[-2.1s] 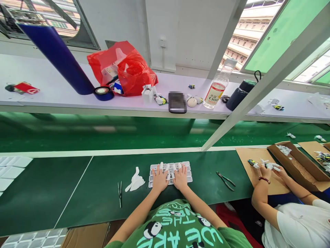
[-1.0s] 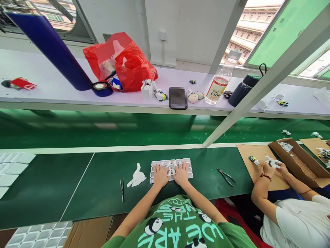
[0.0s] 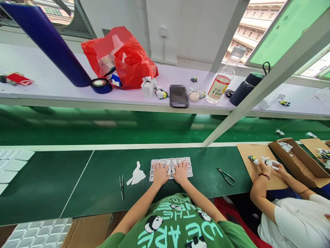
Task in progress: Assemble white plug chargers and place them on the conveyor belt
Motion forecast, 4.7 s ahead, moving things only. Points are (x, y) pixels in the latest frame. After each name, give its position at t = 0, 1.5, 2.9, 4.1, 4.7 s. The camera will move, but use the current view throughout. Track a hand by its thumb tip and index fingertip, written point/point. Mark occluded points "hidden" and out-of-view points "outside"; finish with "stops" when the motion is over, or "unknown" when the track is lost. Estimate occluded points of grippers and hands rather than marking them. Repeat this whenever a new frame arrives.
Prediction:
right hand: (174, 172)/(174, 164) (174, 172)/(175, 165) (176, 173)/(176, 166) (182, 176)/(182, 167) (182, 174)/(179, 164)

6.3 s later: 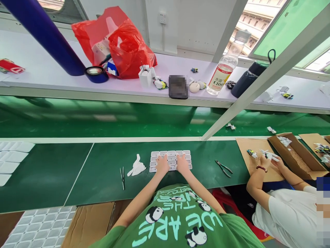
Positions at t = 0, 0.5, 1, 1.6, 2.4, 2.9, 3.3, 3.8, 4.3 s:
left hand: (168, 166)/(166, 156) (168, 168)/(167, 158) (164, 168)/(159, 158) (169, 168)/(166, 158) (167, 166)/(167, 156) (168, 166)/(167, 156) (166, 165)/(163, 157) (154, 178)/(153, 171) (166, 166)/(165, 159)
right hand: (180, 166)/(177, 157) (180, 166)/(177, 158) (184, 170)/(184, 159) (181, 168)/(179, 158) (180, 167)/(177, 159) (180, 167)/(177, 158) (181, 167)/(179, 158) (188, 166)/(188, 162) (177, 163)/(178, 158)

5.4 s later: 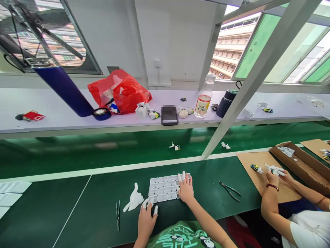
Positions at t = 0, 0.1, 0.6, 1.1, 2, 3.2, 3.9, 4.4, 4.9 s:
white plastic charger shell: (152, 200) (152, 200) (153, 203) (153, 206) (153, 206) hidden (149, 211) (149, 209) (145, 194)
circuit board with white plug cap: (226, 146) (226, 146) (226, 146) (226, 146) (226, 146) (226, 146) (183, 143) (178, 147) (170, 151)
right hand: (178, 188)/(179, 183) (178, 188)/(179, 183) (178, 188)/(179, 182) (179, 188)/(178, 182) (179, 187)/(179, 182) (193, 167)/(194, 162) (191, 153)/(188, 149) (187, 158)/(183, 154) (184, 157)/(183, 152)

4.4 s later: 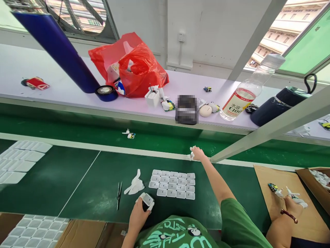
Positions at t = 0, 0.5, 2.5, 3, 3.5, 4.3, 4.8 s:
white plastic charger shell: (147, 201) (145, 196) (162, 241) (161, 243) outside (136, 225) (145, 220)
circuit board with white plug cap: (191, 155) (190, 158) hidden outside outside (134, 241) (147, 239)
left hand: (149, 207)/(146, 198) (150, 202)/(140, 186) outside/(177, 209) outside/(175, 209) outside/(176, 216) (142, 227)/(144, 214) (145, 220)/(148, 218)

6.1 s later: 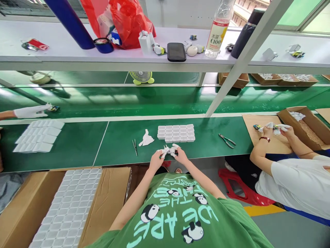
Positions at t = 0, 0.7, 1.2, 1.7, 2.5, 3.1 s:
white plastic charger shell: (163, 154) (161, 149) (137, 177) (148, 170) (155, 167) (153, 165)
circuit board with white plug cap: (171, 151) (170, 149) (174, 154) (175, 150) (173, 149) (169, 169)
left hand: (162, 157)/(165, 154) (163, 149)/(162, 145) (141, 177)/(140, 170) (150, 172)/(151, 166) (159, 168)/(158, 162) (172, 178)/(172, 167)
right hand: (172, 154)/(172, 146) (171, 155)/(169, 151) (177, 155)/(175, 152) (177, 156)/(177, 148) (178, 154)/(176, 148) (176, 179)/(173, 165)

